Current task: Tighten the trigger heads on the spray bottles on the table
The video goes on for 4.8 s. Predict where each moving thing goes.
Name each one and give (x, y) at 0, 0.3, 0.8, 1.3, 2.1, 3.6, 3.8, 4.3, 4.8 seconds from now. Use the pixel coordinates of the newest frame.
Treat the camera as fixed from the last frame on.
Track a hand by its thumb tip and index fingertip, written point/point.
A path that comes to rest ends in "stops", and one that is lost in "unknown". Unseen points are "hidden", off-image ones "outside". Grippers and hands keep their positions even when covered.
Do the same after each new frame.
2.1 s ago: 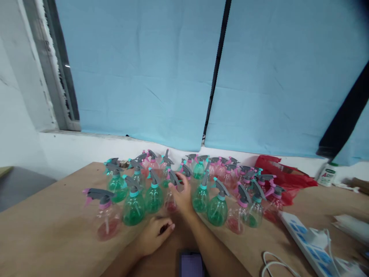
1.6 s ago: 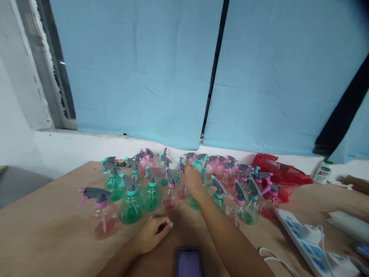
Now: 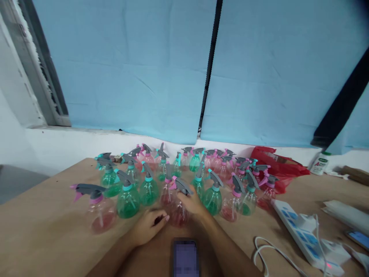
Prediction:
pink spray bottle with grey trigger head: (179, 204) (184, 207) (185, 207) (184, 207) (183, 202) (181, 171) stops
green spray bottle with grey trigger head: (198, 182) (198, 182) (198, 182) (198, 182) (198, 182) (198, 182) (198, 182) (195, 190) (186, 204)
right hand: (179, 194)/(175, 191) (183, 196)/(177, 193) (184, 196)/(180, 194) (184, 194)/(180, 194) (181, 183)/(180, 184) (188, 162)/(189, 165) (194, 166)/(196, 161) (200, 171)/(197, 167) (187, 179)/(190, 176)

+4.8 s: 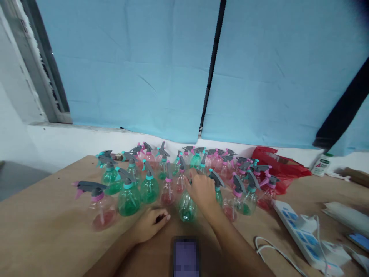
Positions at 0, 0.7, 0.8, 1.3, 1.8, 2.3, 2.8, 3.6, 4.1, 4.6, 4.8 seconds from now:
green spray bottle with grey trigger head: (187, 202) (184, 204) (184, 204) (186, 206) (186, 206) (187, 206) (186, 206) (196, 184) (195, 182) (196, 185) (199, 175)
right hand: (188, 178)/(191, 175) (180, 193)/(178, 180) (178, 193)/(178, 180) (182, 193)/(177, 194) (184, 193)/(179, 193) (185, 195)/(179, 194) (182, 193)/(177, 193) (197, 171)/(197, 169) (198, 170)/(197, 165) (198, 171)/(198, 166) (207, 165)/(206, 160)

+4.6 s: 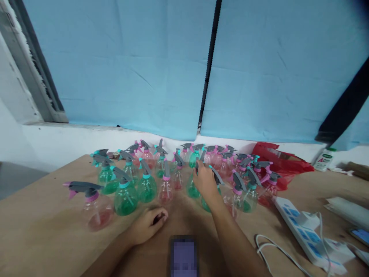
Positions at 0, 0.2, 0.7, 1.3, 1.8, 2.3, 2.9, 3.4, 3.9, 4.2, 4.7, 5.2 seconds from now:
green spray bottle with grey trigger head: (194, 183) (197, 173) stops
green spray bottle with grey trigger head: (207, 201) (207, 201) (212, 197) (189, 198) (177, 199) (182, 202) (182, 203) (182, 203) (182, 204) (182, 204) (199, 202) (209, 195)
right hand: (196, 169)/(196, 164) (204, 162)/(204, 157) (213, 173)/(211, 172) (184, 176)/(180, 171) (173, 184)/(174, 176) (177, 189)/(172, 187) (180, 191)/(175, 191) (180, 191)/(173, 190) (180, 192)/(171, 191) (176, 190)/(169, 190) (195, 182)/(198, 185) (210, 177)/(207, 178)

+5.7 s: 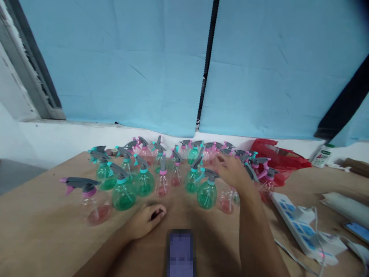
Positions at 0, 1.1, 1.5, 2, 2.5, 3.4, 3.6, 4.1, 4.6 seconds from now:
pink spray bottle with grey trigger head: (228, 199) (182, 203) (176, 196) (176, 195) (183, 196) (183, 196) (183, 196) (182, 195) (184, 188)
right hand: (215, 158)/(212, 160) (187, 183)/(173, 173) (175, 179)/(168, 169) (169, 183)/(168, 176) (180, 185)/(175, 186) (180, 185)/(176, 186) (180, 185)/(175, 186) (179, 185)/(175, 184) (179, 184)/(177, 182)

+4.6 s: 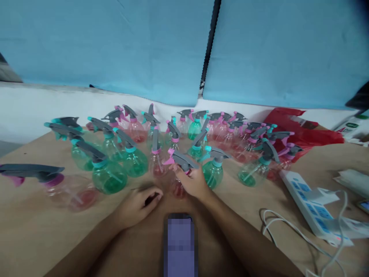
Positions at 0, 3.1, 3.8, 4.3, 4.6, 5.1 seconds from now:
pink spray bottle with grey trigger head: (181, 175) (242, 188) stops
pink spray bottle with grey trigger head: (66, 189) (140, 197) (182, 183) stops
left hand: (160, 197)/(163, 198) (142, 218)/(115, 183) (153, 176)/(145, 189) (160, 178)/(152, 190) (160, 178)/(154, 190) (159, 180)/(150, 192)
right hand: (175, 168)/(172, 165) (151, 224)/(154, 174) (171, 177)/(165, 173) (174, 175)/(168, 173) (171, 176)/(167, 175) (170, 177)/(164, 176)

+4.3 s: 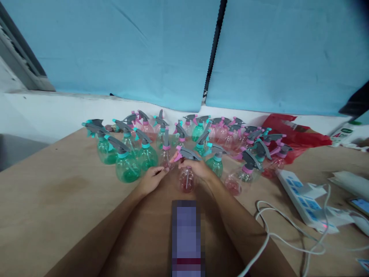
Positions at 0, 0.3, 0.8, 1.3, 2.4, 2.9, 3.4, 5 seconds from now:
pink spray bottle with grey trigger head: (186, 174) (186, 174) (185, 175) (184, 174) (149, 188) (92, 184) hidden (81, 181)
left hand: (170, 169)/(162, 179) (170, 169)/(164, 180) (169, 170)/(161, 181) (170, 173)/(165, 183) (152, 196)/(149, 176) (101, 191)/(84, 179) unknown
right hand: (182, 165)/(177, 163) (180, 166)/(177, 165) (179, 166)/(174, 164) (178, 165)/(176, 166) (185, 172)/(177, 163) (191, 173)/(183, 169) (194, 172)/(185, 168) (193, 171)/(184, 171)

